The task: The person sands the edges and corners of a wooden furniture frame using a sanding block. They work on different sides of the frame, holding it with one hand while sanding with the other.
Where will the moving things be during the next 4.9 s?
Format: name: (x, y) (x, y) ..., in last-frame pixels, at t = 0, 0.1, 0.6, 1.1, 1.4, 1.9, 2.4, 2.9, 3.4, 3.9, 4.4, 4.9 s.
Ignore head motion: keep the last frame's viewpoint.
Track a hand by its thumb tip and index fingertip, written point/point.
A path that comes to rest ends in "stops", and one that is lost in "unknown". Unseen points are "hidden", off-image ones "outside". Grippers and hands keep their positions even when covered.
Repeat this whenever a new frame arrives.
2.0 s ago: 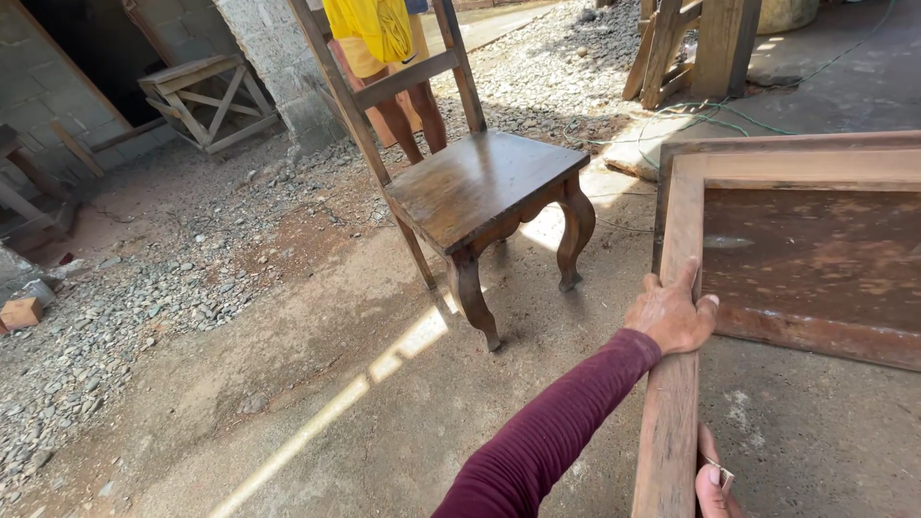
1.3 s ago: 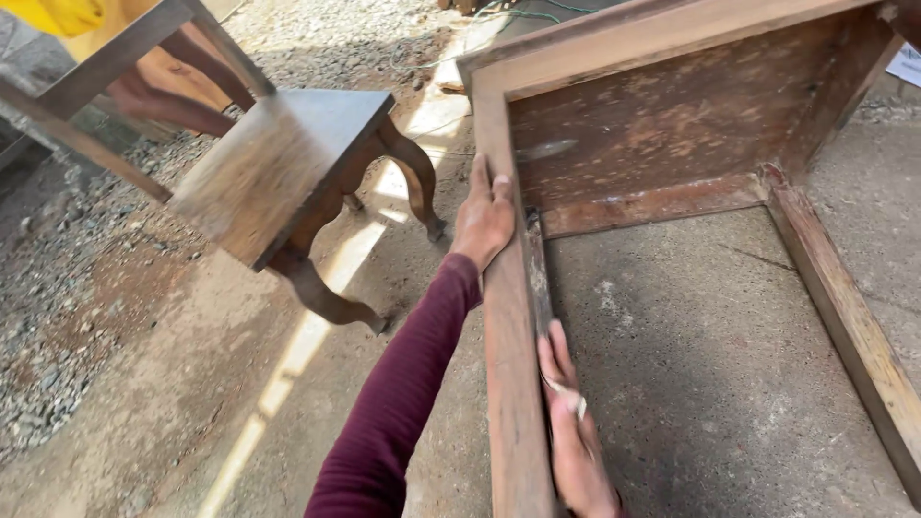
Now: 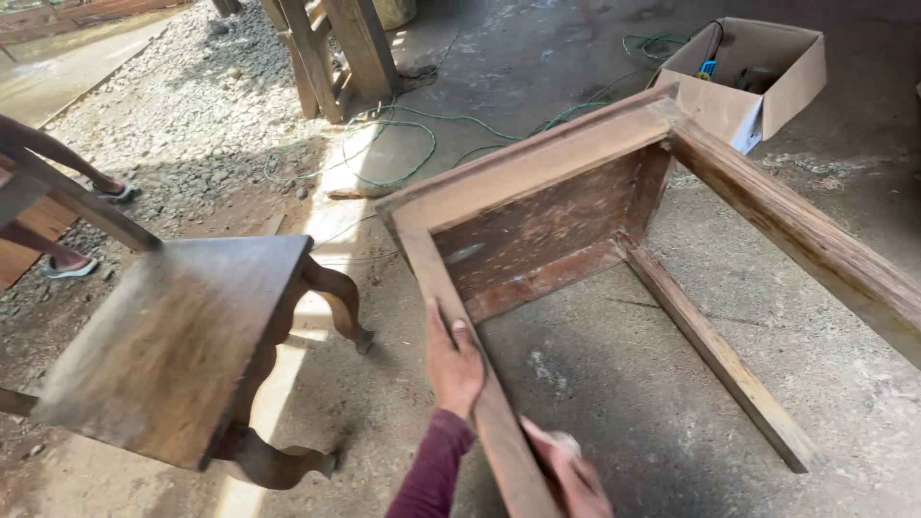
folded piece of reddish sandpaper: (561, 445) (592, 498) (476, 288) (508, 343) (435, 233) (459, 249) (469, 279) (463, 271) (441, 243) (507, 345) (465, 278) (445, 253)
right hand: (535, 408)/(506, 393) (545, 420)/(518, 408) (473, 287)/(457, 280) (498, 340)/(480, 327) (436, 238)/(430, 234) (457, 246)/(440, 243) (463, 272)/(449, 266) (457, 264)/(446, 259) (441, 246)/(436, 242) (497, 338)/(480, 327) (457, 268)/(446, 264) (442, 248)/(438, 251)

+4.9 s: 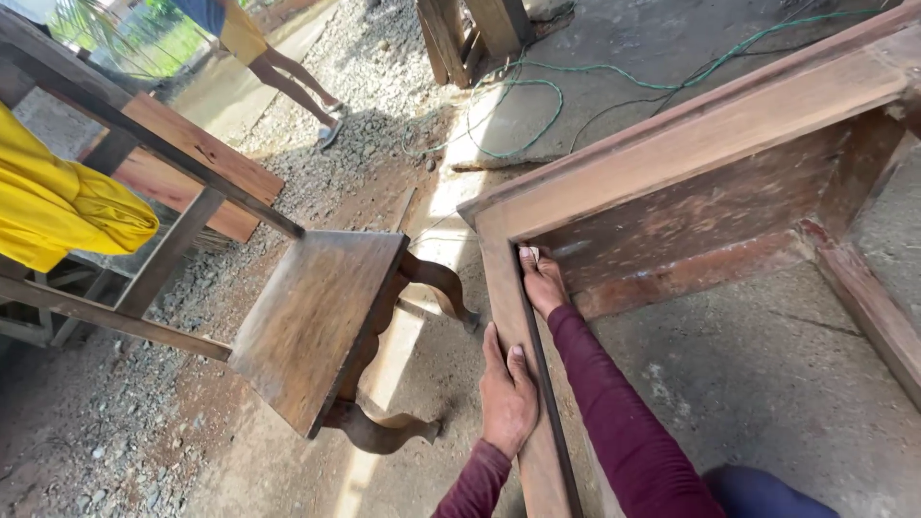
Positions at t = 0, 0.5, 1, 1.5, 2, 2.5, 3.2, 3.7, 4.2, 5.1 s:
folded piece of reddish sandpaper: (531, 256) (586, 423) outside (582, 501) (553, 354) (556, 402) (553, 346) (575, 421) outside (568, 373)
left hand: (515, 348)/(488, 325) (514, 346)/(488, 321) (511, 340)/(489, 317) (504, 342)/(497, 324) (502, 340)/(502, 328) stops
right hand: (526, 252)/(526, 252) (573, 413)/(557, 395) outside/(580, 513) (574, 486)/(560, 450) (546, 363)/(540, 346) (554, 408)/(546, 382) (549, 352)/(543, 340) (562, 412)/(553, 386) outside (555, 378)/(546, 355)

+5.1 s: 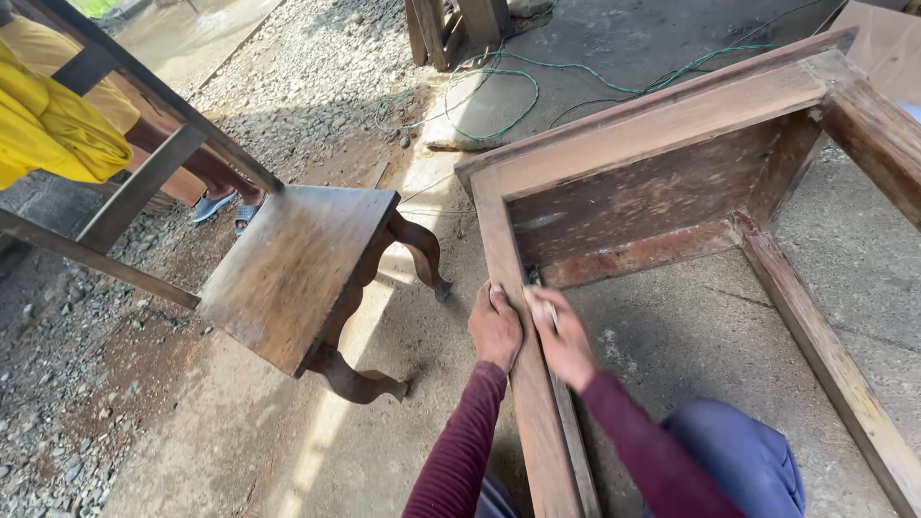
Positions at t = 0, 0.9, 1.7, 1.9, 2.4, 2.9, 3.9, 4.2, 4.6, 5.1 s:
folded piece of reddish sandpaper: (548, 312) (502, 352) (499, 207) (497, 226) (487, 211) (512, 310) (517, 265) (550, 436) (521, 282) (546, 454)
left hand: (494, 286)/(491, 279) (518, 346)/(507, 310) (498, 221)/(489, 200) (496, 233)/(490, 215) (485, 217)/(486, 201) (505, 313)/(507, 299) (522, 287)/(513, 281) (559, 438)/(544, 388) (518, 296)/(512, 276) (547, 454)/(540, 412)
right hand: (538, 315)/(529, 298) (541, 334)/(529, 316) (546, 326)/(510, 358) (546, 329)/(510, 363) (544, 330)/(507, 362) (551, 325)/(509, 347) (559, 346)/(519, 369) (562, 366)/(532, 381) (558, 360)/(512, 389) (555, 360)/(505, 380)

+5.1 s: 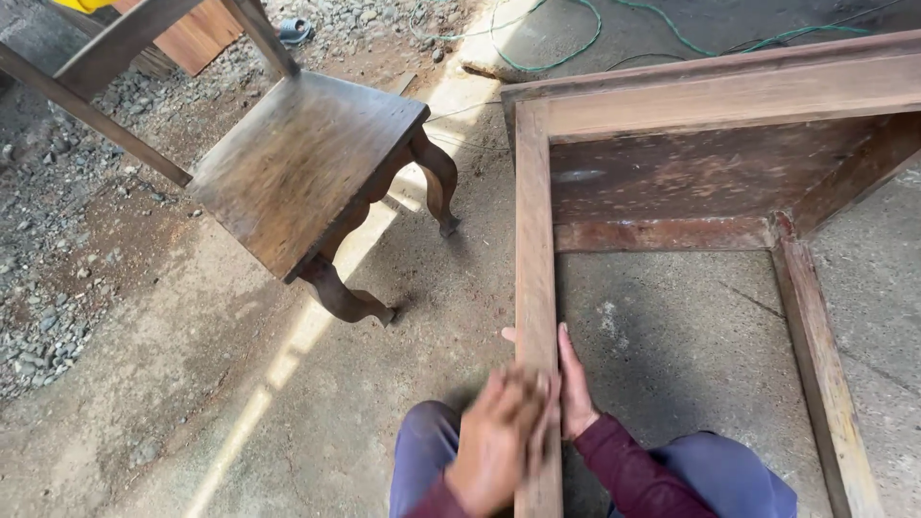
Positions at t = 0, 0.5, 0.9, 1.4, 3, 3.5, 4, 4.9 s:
folded piece of reddish sandpaper: (544, 417) (546, 392) (540, 287) (540, 400) hidden hidden hidden hidden
left hand: (544, 418)/(548, 375) (550, 391)/(557, 353) (538, 293)/(540, 265) (546, 379)/(541, 346) (561, 248)/(546, 243) (560, 257)/(542, 238) (536, 493)/(526, 455) (571, 409)/(552, 392)

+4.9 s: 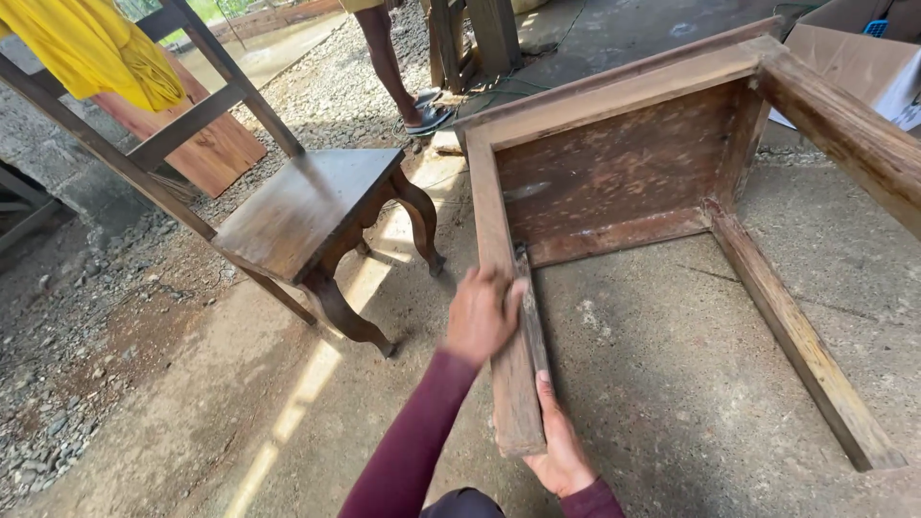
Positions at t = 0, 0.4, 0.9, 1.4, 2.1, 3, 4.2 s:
folded piece of reddish sandpaper: hidden (504, 335) (516, 411) (502, 296) (511, 413) (473, 323) (475, 361)
left hand: (523, 296)/(510, 296) (512, 329)/(507, 321) (536, 423)/(521, 396) (512, 290)/(501, 286) (524, 403)/(515, 383) (474, 328)/(479, 319) (469, 358)/(477, 354)
right hand: (547, 378)/(506, 386) (547, 387)/(507, 393) (549, 392)/(514, 391) (550, 392)/(510, 397) (543, 389)/(510, 389) (539, 390)/(543, 358) (555, 334)/(545, 335)

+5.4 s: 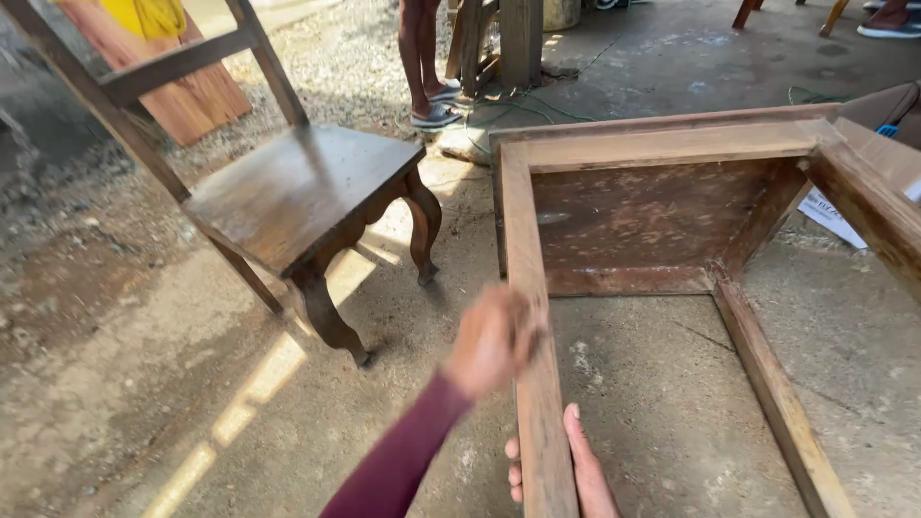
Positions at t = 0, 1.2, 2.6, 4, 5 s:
folded piece of reddish sandpaper: (530, 334) (583, 398) (554, 494) (573, 406) (550, 271)
left hand: (535, 324)/(523, 326) (582, 366)/(595, 378) (547, 482)/(571, 450) (561, 419)/(574, 387) (544, 288)/(541, 275)
right hand: (577, 409)/(528, 410) (605, 404)/(586, 411) (540, 407)/(487, 420) (597, 306)/(632, 248) (575, 462)/(590, 405)

